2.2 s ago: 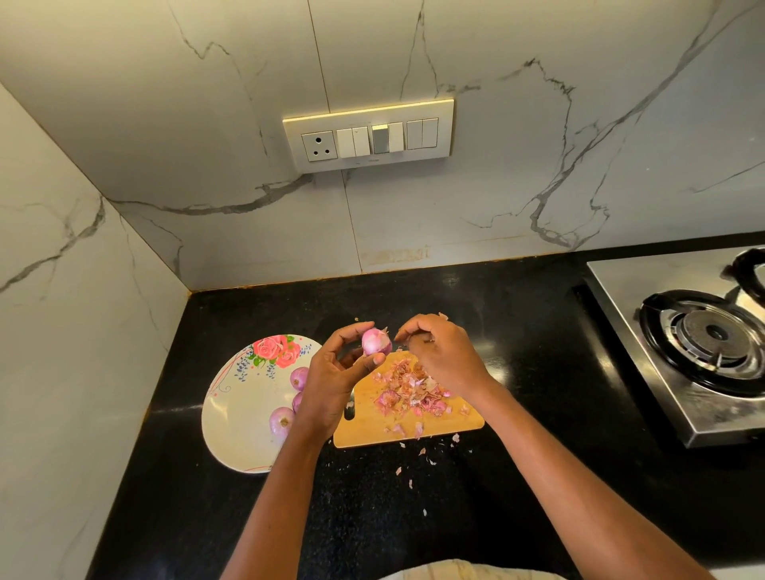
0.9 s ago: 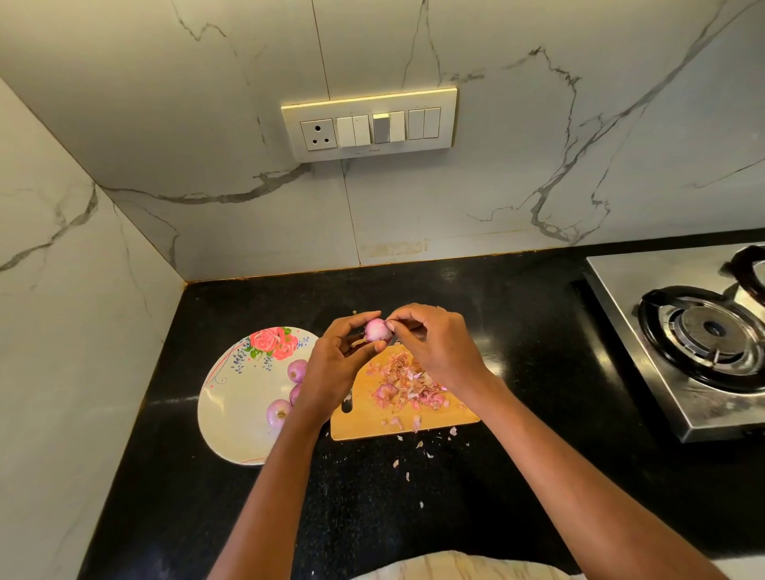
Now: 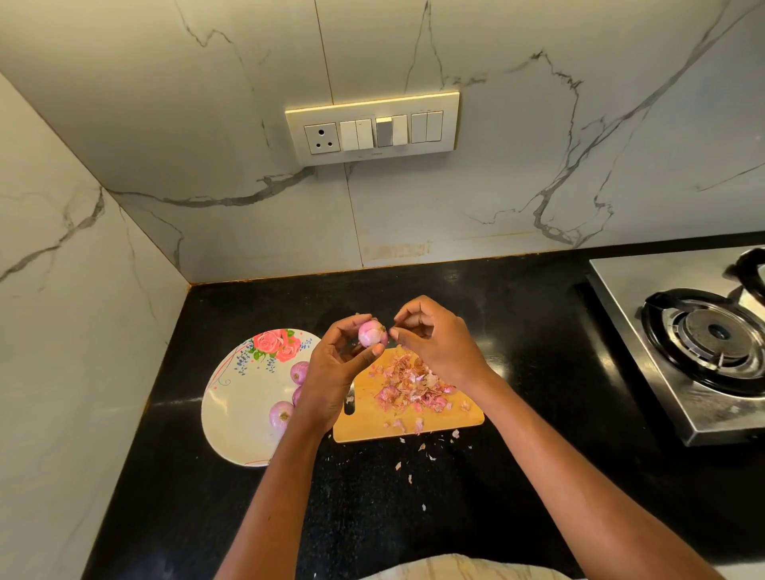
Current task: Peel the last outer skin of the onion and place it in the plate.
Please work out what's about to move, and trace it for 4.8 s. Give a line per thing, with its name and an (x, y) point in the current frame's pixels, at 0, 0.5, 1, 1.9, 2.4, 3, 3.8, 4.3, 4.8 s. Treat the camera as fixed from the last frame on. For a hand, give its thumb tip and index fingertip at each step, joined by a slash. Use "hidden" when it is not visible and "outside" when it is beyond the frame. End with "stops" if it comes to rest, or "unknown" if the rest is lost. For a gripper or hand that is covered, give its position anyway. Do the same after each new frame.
left hand: (381, 348)/(370, 320) (376, 339)/(371, 315) (370, 330)/(374, 314) (373, 334)/(386, 316) (365, 334)/(373, 326) (375, 335)/(384, 320) (374, 331)/(389, 319) stops

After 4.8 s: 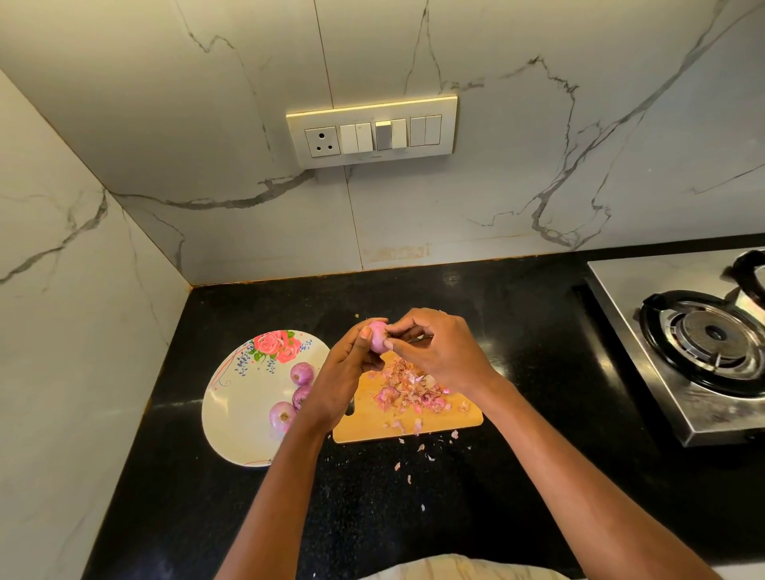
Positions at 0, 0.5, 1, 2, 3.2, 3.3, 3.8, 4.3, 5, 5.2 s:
right hand: (390, 341)/(389, 329) (392, 336)/(390, 331) (395, 335)/(394, 332) (394, 335)/(391, 328) (393, 331)/(389, 322) (392, 335)/(390, 324) (408, 318)/(400, 318) (391, 333)/(391, 326) (392, 330)/(390, 320) (396, 330)/(397, 317)

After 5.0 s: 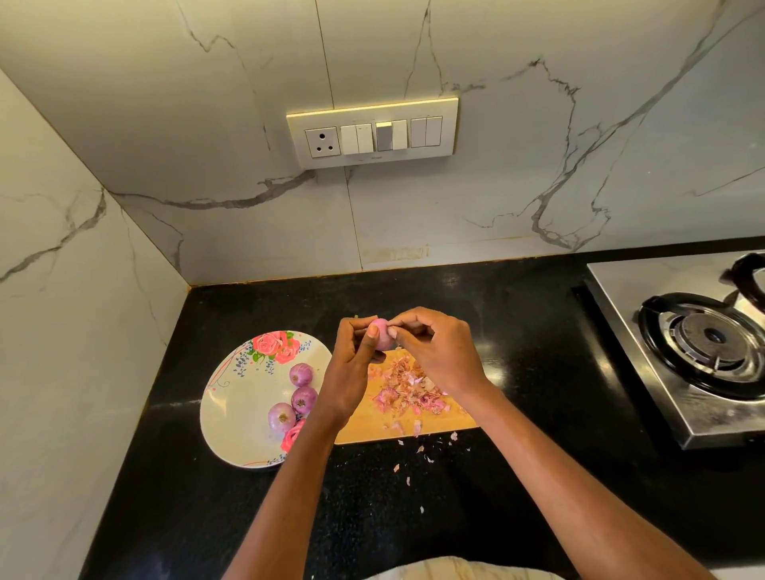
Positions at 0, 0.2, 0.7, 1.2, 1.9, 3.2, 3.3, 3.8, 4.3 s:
small pink onion: (382, 335) (380, 336) (378, 336) (385, 337) (373, 338) (368, 331) (371, 331) (390, 337) (397, 341)
left hand: (375, 329)/(378, 322) (375, 331)/(377, 325) (370, 331)/(373, 326) (379, 334)/(381, 324) (356, 329)/(373, 332) (348, 326)/(375, 332) (353, 325)/(375, 330) (377, 350)/(381, 342) (378, 348)/(385, 352)
right hand: (392, 331)/(390, 321) (395, 331)/(397, 318) (392, 334)/(390, 313) (400, 330)/(399, 319) (387, 351)/(390, 323) (409, 334)/(406, 315) (391, 349)/(393, 310) (383, 356)/(388, 316) (389, 348)/(389, 329)

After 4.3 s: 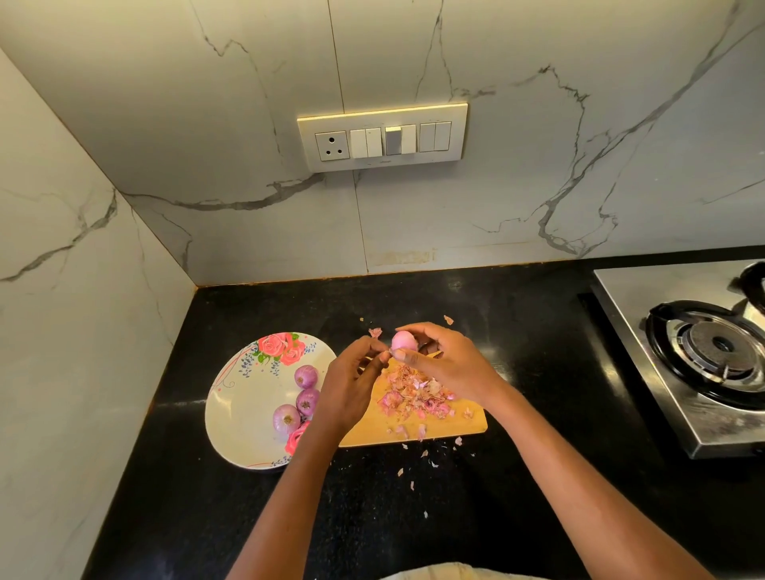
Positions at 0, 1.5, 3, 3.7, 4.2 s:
small pink onion: (404, 344) (427, 348) (423, 361) (414, 341) (419, 344)
left hand: (385, 351)/(391, 355) (402, 351)/(413, 358) (387, 355)/(396, 356) (406, 353)/(406, 334) (415, 351)/(409, 330)
right hand: (396, 351)/(396, 332) (419, 368)/(423, 341) (412, 379)/(416, 345) (412, 336)/(413, 334) (428, 330)/(418, 336)

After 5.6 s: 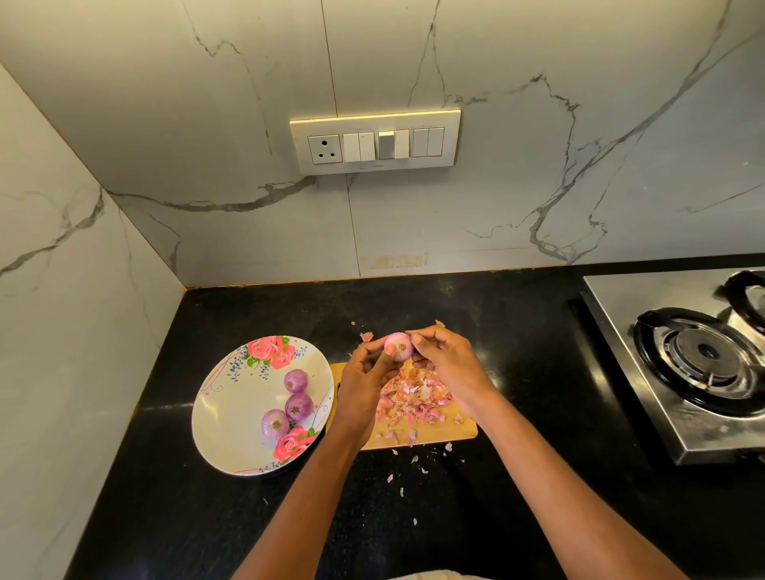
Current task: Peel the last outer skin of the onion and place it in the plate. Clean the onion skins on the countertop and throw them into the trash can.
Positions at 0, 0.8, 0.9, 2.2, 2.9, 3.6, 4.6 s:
small pink onion: (398, 347) (273, 393) (261, 395) hidden (274, 396) stops
left hand: (395, 349)/(393, 339) (244, 407)/(251, 397) (231, 411)/(238, 399) (286, 374)/(290, 362) (377, 379)/(383, 374) (375, 380)/(380, 378) (376, 400)/(365, 386)
right hand: (415, 340)/(404, 337) (273, 404)/(273, 376) (261, 403)/(260, 379) (313, 363)/(314, 357) (423, 374)/(420, 367) (436, 375)/(434, 362) (456, 389)/(459, 366)

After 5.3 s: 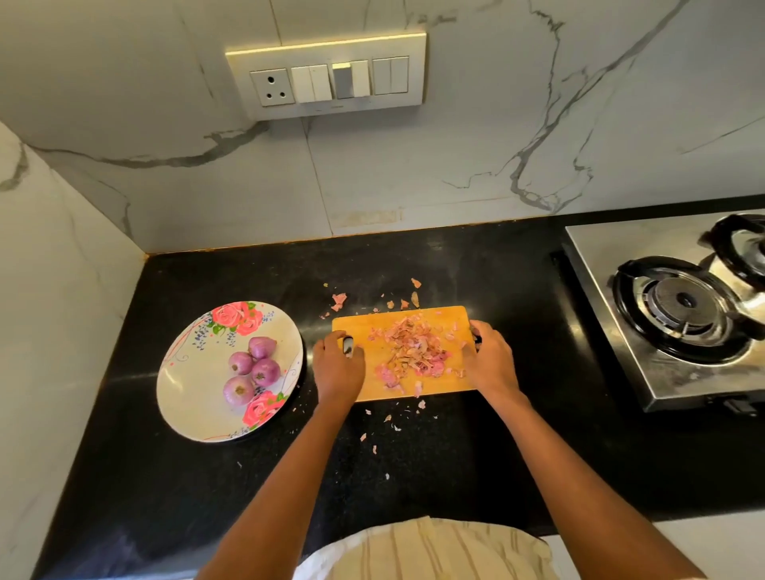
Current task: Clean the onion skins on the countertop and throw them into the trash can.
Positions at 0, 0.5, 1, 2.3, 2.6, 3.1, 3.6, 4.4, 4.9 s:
orange cutting board: (405, 353) (404, 329) (410, 316) (398, 317) (401, 304) (420, 279) (499, 290) (548, 353) (550, 357)
pile of onion skins: (414, 349) (413, 330) (415, 366) stops
left hand: (359, 347)/(347, 334) (330, 309)/(327, 303) (337, 302)/(324, 293) (357, 305)/(354, 294) (359, 304)/(363, 290) (373, 292)/(380, 268) (463, 262)/(471, 250) (539, 395)/(542, 358) (530, 395)/(538, 367)
right hand: (464, 342)/(468, 323) (472, 298)/(475, 296) (477, 283)/(482, 289) (440, 300)/(440, 288) (442, 300)/(439, 287) (467, 287)/(463, 269) (545, 290)/(542, 276) (602, 381)/(611, 350) (556, 389)/(566, 365)

